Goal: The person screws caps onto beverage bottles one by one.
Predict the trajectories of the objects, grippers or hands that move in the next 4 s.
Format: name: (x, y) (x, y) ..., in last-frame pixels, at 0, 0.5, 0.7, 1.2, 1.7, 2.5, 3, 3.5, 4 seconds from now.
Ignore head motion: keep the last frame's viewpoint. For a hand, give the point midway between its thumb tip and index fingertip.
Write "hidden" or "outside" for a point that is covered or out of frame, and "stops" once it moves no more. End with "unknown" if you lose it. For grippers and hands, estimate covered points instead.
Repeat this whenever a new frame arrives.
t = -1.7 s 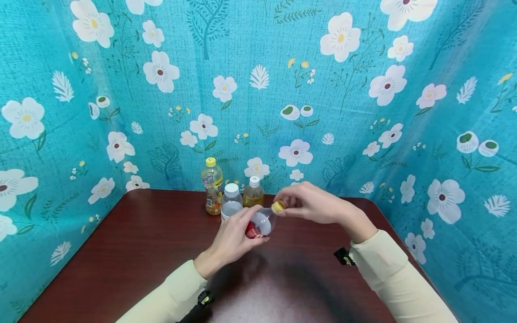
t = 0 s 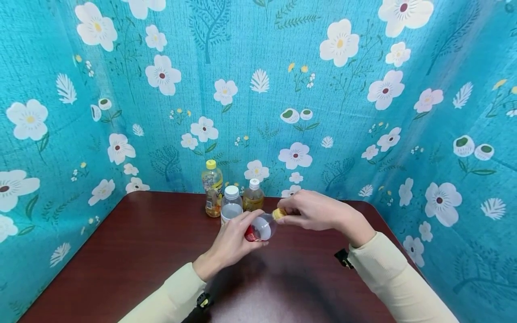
clear bottle with red label: (256, 231) (255, 228) (255, 228) (253, 228) (248, 223) (208, 205) (200, 201) stops
orange-yellow bottle cap: (278, 214) (277, 208) (277, 209) (274, 209) (264, 198) (209, 176) (199, 174) (194, 172) (193, 171)
left hand: (270, 229) (269, 226) (270, 227) (269, 226) (264, 218) (217, 195) (206, 190) (202, 189) (197, 186)
right hand: (287, 224) (277, 215) (278, 217) (276, 213) (271, 204) (287, 203) (298, 219) (304, 222) (315, 213)

